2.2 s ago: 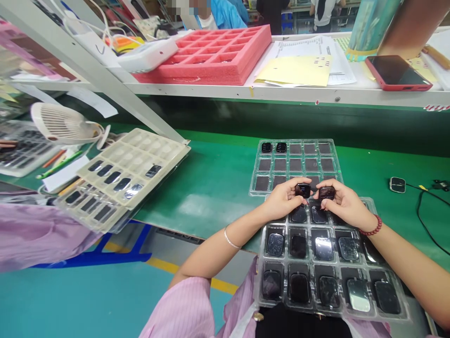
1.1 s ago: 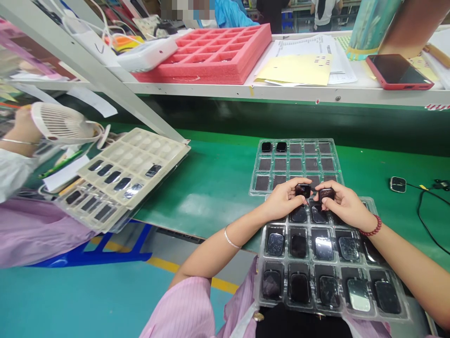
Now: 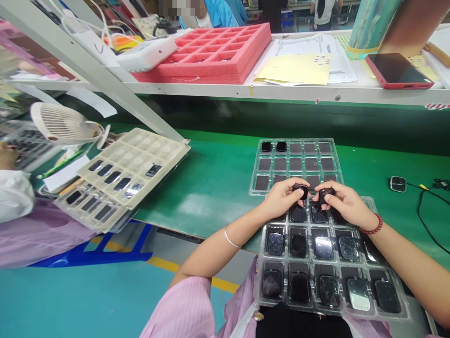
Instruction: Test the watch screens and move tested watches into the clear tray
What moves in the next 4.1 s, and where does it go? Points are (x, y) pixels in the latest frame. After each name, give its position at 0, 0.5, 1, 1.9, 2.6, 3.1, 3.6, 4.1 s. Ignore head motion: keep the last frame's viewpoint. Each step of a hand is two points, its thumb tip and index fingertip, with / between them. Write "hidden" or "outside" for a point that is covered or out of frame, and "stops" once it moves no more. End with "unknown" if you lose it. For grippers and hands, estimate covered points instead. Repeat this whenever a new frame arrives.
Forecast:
black square smartwatch: (301, 191) (303, 191) (304, 191) (325, 320) (307, 189) (303, 191) (282, 260) (297, 210)
black square smartwatch: (326, 195) (325, 194) (327, 196) (324, 193) hidden (337, 206) (354, 218) (383, 237)
left hand: (306, 193)/(310, 186) (308, 198)/(313, 184) (304, 200)/(313, 182) outside/(389, 327) (314, 198)/(313, 176) (308, 204)/(312, 183) (254, 293)/(298, 224) (282, 231)/(303, 188)

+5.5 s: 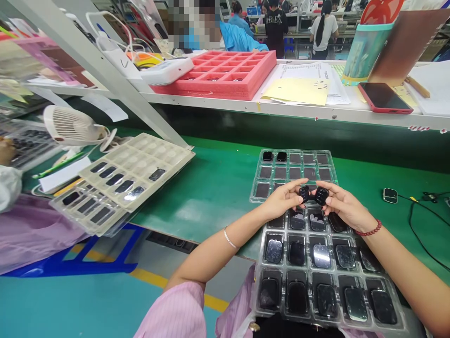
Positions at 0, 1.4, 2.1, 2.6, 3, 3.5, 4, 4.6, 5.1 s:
black square smartwatch: (304, 192) (304, 198) (278, 172) (265, 165) (265, 171) stops
black square smartwatch: (321, 195) (318, 201) (320, 201) (293, 171) (284, 173) (279, 172) stops
black square smartwatch: (297, 220) (297, 220) (297, 220) (297, 220) (297, 220) (298, 219) (298, 215) (303, 194) (305, 197)
black square smartwatch: (317, 221) (317, 221) (317, 221) (317, 221) (317, 221) (316, 221) (323, 197) (324, 198) (323, 201)
left hand: (306, 199)/(309, 180) (307, 202)/(308, 189) (280, 173)/(283, 168) (267, 167)/(269, 166) (279, 189)/(281, 190) (296, 226)/(294, 220) (301, 220)/(305, 213) (306, 192)/(311, 190) (304, 196)/(312, 187)
right hand: (323, 198)/(315, 183) (319, 205)/(312, 191) (319, 203)/(313, 193) (294, 172)/(291, 170) (288, 179)/(283, 177) (317, 220)/(322, 218) (324, 198)/(317, 187) (327, 201)/(318, 189) (325, 204)/(316, 192)

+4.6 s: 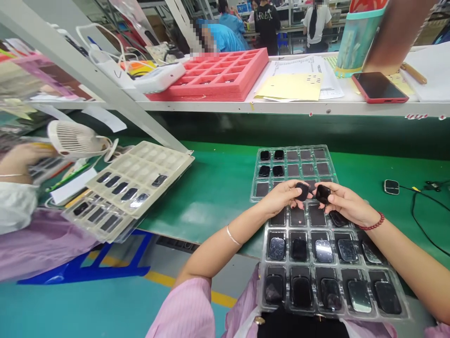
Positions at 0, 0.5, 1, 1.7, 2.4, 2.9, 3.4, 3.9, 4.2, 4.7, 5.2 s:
left hand: (304, 188)/(309, 186) (301, 193)/(310, 182) (303, 202)/(308, 188) (303, 202)/(308, 189) (304, 197)/(309, 191) (304, 196)/(309, 189) (304, 204)/(307, 188) stops
right hand: (326, 196)/(316, 184) (324, 199)/(314, 188) (321, 198)/(314, 188) (322, 203)/(316, 194) (321, 196)/(316, 195) (322, 194)/(315, 194) (321, 203)/(314, 191) (321, 200)/(313, 194) (321, 200)/(314, 195) (321, 201)/(313, 195) (322, 202)/(313, 188)

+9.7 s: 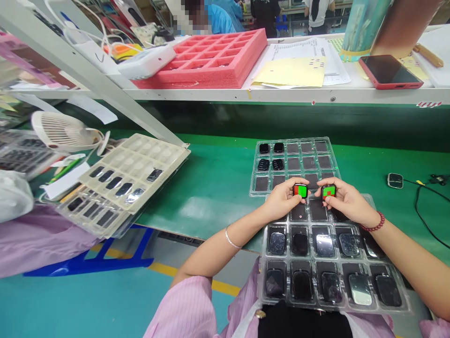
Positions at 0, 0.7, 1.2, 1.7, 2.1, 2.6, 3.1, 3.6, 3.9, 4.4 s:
black square smartwatch: (300, 190) (302, 190) (303, 192) (302, 191) (301, 191) (300, 189) (298, 178) (300, 180) (302, 187) (302, 190)
black square smartwatch: (328, 191) (329, 191) (330, 193) (328, 193) (327, 192) (325, 193) (330, 179) (329, 183) (329, 189) (330, 191)
left hand: (303, 199)/(308, 184) (302, 198)/(310, 179) (306, 193)/(312, 184) (303, 201)/(311, 184) (306, 199)/(310, 184) (304, 201)/(308, 183) (294, 177)/(307, 177) (298, 181)/(306, 179) (307, 200)/(310, 179) (307, 197)/(311, 182)
right hand: (323, 198)/(318, 186) (323, 199)/(317, 186) (325, 196)/(319, 190) (326, 199)/(318, 189) (326, 201)/(317, 188) (325, 201)/(314, 186) (337, 181)/(322, 178) (334, 186)/(321, 182) (322, 198)/(320, 184) (323, 200)/(320, 189)

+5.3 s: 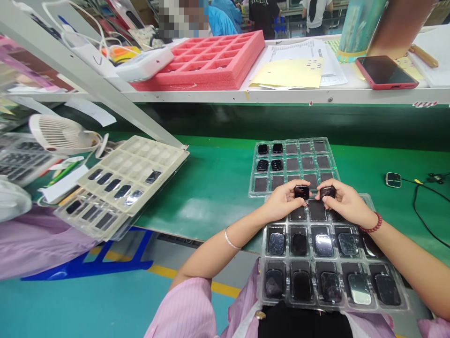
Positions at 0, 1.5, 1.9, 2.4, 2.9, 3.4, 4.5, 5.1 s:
left hand: (305, 203)/(311, 185) (301, 202)/(310, 186) (302, 202)/(310, 186) (303, 201)/(310, 186) (304, 200)/(311, 186) (302, 204)/(309, 184) (304, 203)/(306, 181) (303, 199)/(305, 176)
right hand: (322, 199)/(318, 191) (323, 202)/(316, 192) (323, 197)/(316, 192) (323, 201)/(317, 194) (324, 202)/(316, 194) (323, 203)/(316, 195) (325, 204)/(316, 194) (326, 196)/(315, 179)

